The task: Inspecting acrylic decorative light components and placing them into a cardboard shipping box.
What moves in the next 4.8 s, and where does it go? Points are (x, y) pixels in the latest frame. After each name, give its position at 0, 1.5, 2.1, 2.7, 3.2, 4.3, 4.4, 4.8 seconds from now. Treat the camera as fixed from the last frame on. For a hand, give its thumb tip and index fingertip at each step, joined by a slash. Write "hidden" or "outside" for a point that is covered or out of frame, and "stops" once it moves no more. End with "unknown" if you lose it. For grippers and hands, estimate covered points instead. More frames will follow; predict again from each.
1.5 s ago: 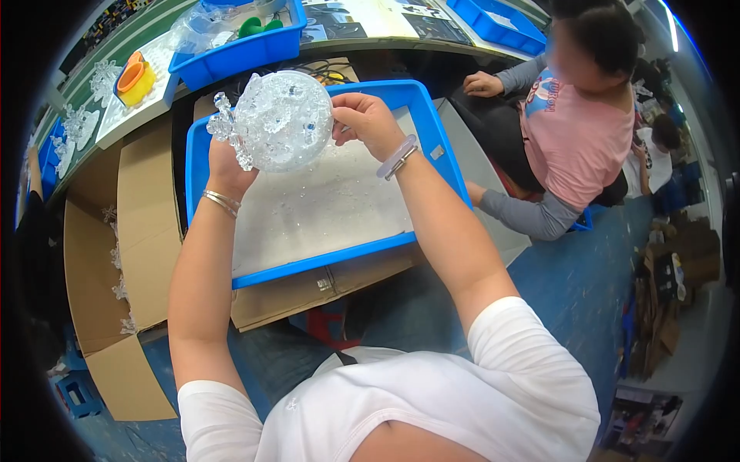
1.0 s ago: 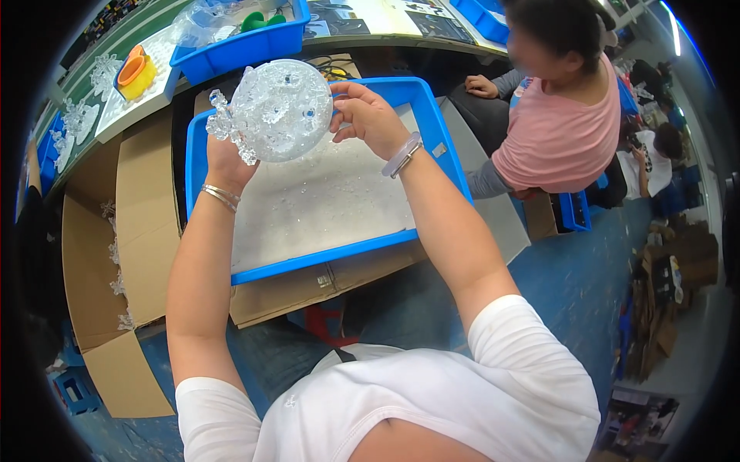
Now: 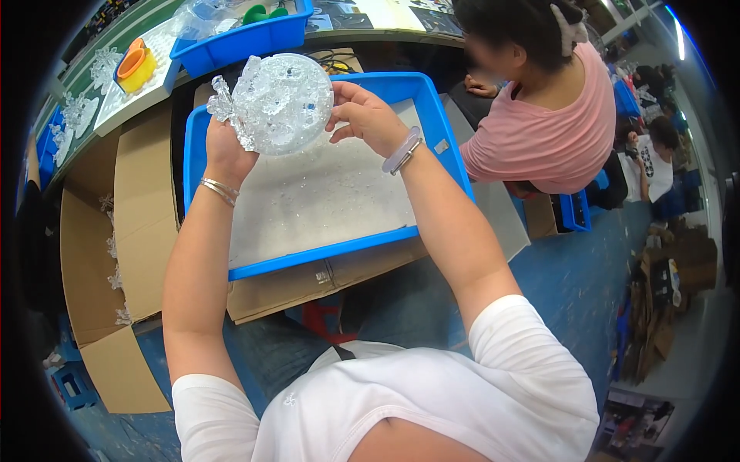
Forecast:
clear acrylic figurine ornament with round base: (284, 104) (283, 100) (292, 93) (291, 90) (293, 91) (303, 77) (312, 73) (331, 64)
left hand: (228, 98)/(257, 83) (232, 101)/(255, 84) (240, 99)/(270, 85) (237, 96)/(268, 82) (240, 98)/(270, 84) (256, 85)/(288, 71) (264, 81)/(296, 67) (210, 94)/(250, 74)
right hand: (332, 109)/(317, 92) (318, 122)/(308, 98) (327, 112)/(323, 82) (324, 120)/(318, 81) (321, 121)/(321, 83) (336, 114)/(326, 95) (344, 109)/(335, 90) (357, 101)/(349, 82)

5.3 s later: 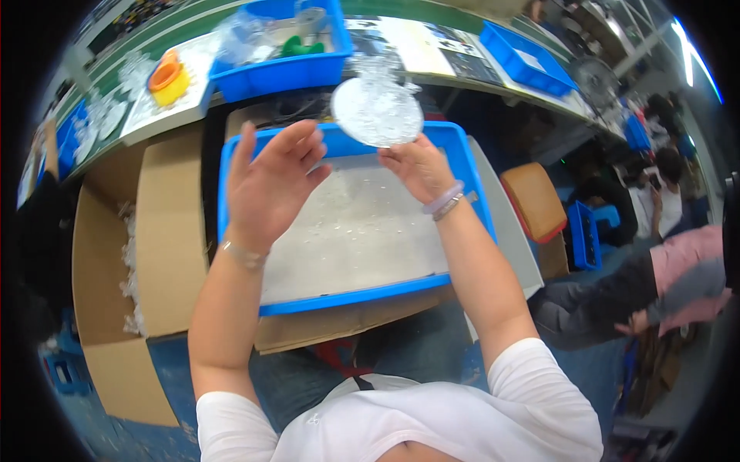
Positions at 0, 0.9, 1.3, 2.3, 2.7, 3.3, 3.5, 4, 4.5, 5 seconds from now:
clear acrylic figurine ornament with round base: (377, 109) (373, 116) (365, 111) (331, 130) (322, 128) (327, 126) (324, 125) (319, 121) (324, 122) (324, 129)
left hand: (244, 128)/(309, 119) (215, 389)/(255, 419) (179, 345)/(229, 385) (273, 129)/(307, 120) (269, 131)/(299, 121) (271, 137)/(302, 124) (268, 135)/(300, 121) (262, 132)/(295, 119) (268, 134)/(301, 120) (284, 129)/(311, 115)
right hand: (395, 145)/(390, 126) (389, 137)/(382, 117) (383, 138)/(375, 117) (356, 176)/(350, 135) (352, 167)/(342, 144) (351, 167)/(347, 138) (349, 179)/(345, 146) (355, 155)/(340, 158) (347, 164)/(341, 160) (359, 156)/(348, 143)

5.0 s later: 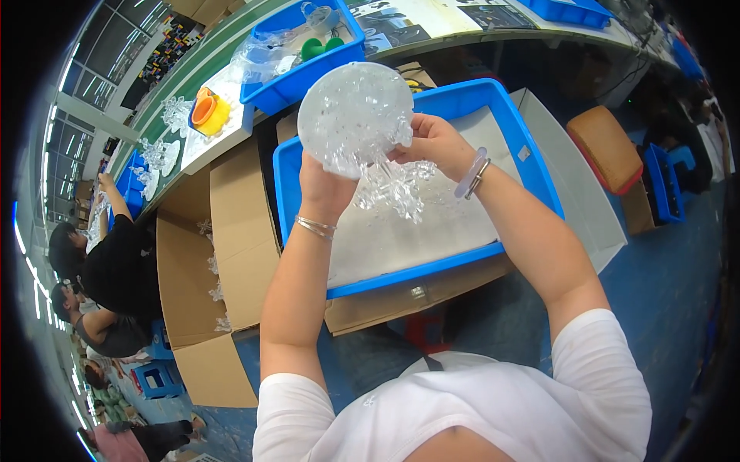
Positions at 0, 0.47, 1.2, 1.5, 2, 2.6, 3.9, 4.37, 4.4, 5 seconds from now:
left hand: (317, 131)/(342, 111) (323, 132)/(348, 123) (295, 132)/(316, 116) (294, 132)/(319, 114) (294, 133)/(319, 116) (297, 131)/(323, 113) (296, 132)/(320, 115) (298, 131)/(323, 113) (298, 131)/(324, 113) (310, 134)/(333, 112)
right hand: (396, 138)/(385, 128) (390, 161)/(378, 154) (403, 140)/(395, 145) (397, 128)/(394, 133) (395, 129)/(393, 134) (403, 119)/(392, 131) (397, 133)/(390, 132) (394, 135)/(388, 128) (394, 135)/(389, 126) (391, 136)/(387, 119)

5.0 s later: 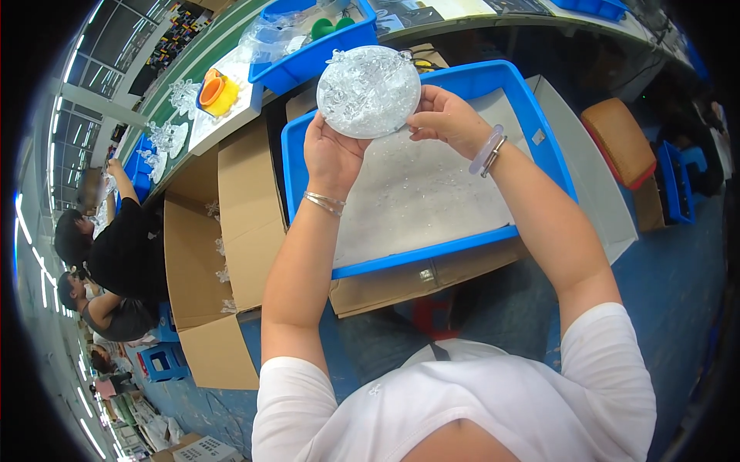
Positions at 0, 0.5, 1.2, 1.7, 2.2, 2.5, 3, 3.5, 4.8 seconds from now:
clear acrylic figurine ornament with round base: (369, 92) (374, 96) (386, 96) (394, 91) (396, 99) (396, 95) (391, 90) (395, 92) (367, 97)
left hand: (321, 112)/(345, 90) (328, 114)/(350, 93) (322, 108)/(360, 85) (338, 97)/(366, 79) (344, 102)/(372, 87) (342, 102)/(369, 86) (338, 101)/(364, 83) (341, 101)/(368, 83) (312, 109)/(337, 91)
right hand: (404, 115)/(400, 98) (406, 126)/(398, 100) (432, 116)/(416, 97) (441, 108)/(423, 90) (443, 96)/(421, 84) (446, 85)/(427, 76) (448, 87)/(428, 80) (452, 89)/(436, 81) (408, 131)/(400, 101)

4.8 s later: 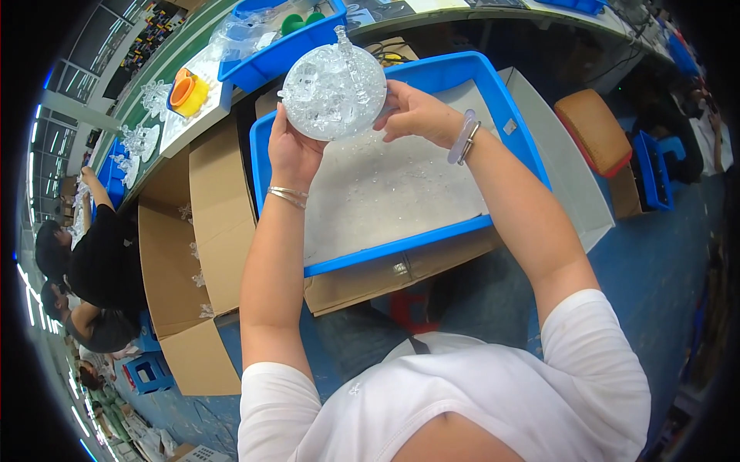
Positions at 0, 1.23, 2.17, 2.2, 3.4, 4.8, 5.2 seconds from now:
clear acrylic figurine ornament with round base: (334, 91) (337, 85) (352, 75) (353, 75) (422, 74) (436, 113) (452, 104)
left hand: (279, 105)/(305, 86) (281, 103)/(309, 83) (301, 95)/(326, 78) (302, 94)/(327, 78) (368, 101)/(389, 98) (294, 118)/(307, 99) (295, 114)/(310, 96)
right hand: (376, 124)/(368, 94) (374, 106)/(367, 107) (391, 104)/(383, 83) (392, 105)/(384, 83) (474, 80)/(435, 57) (429, 116)/(453, 67) (442, 110)/(466, 59)

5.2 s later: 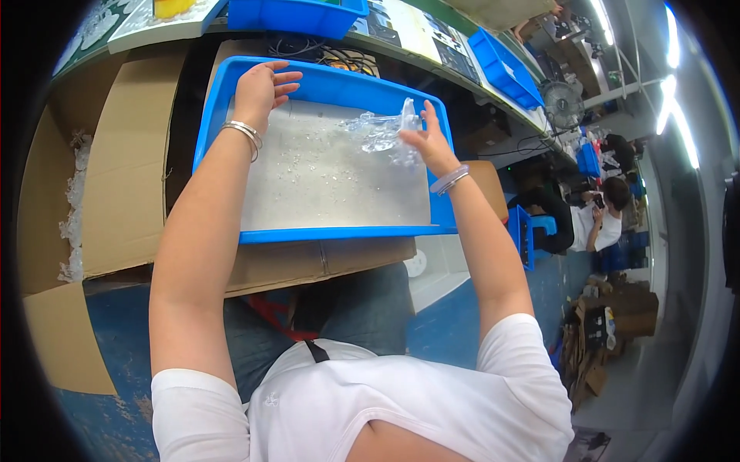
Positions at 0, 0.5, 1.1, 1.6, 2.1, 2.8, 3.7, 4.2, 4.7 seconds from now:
clear acrylic figurine ornament with round base: (400, 132) (409, 132) (412, 136) (410, 141) (412, 136) (422, 121) (425, 111) (404, 90) (409, 94)
left hand: (269, 71)/(289, 63) (270, 68)/(292, 65) (273, 71)/(293, 66) (279, 72)/(298, 66) (281, 75)/(298, 69) (283, 72)/(300, 66) (270, 72)/(273, 67) (351, 114)/(367, 127) (361, 106)/(378, 102)
right hand: (397, 133)/(426, 102) (406, 141)/(440, 98) (411, 139)/(445, 105) (404, 144)/(442, 111) (410, 136)/(445, 107) (413, 128)/(458, 98) (464, 94)/(418, 90) (462, 93)/(411, 61) (473, 95)/(408, 53)

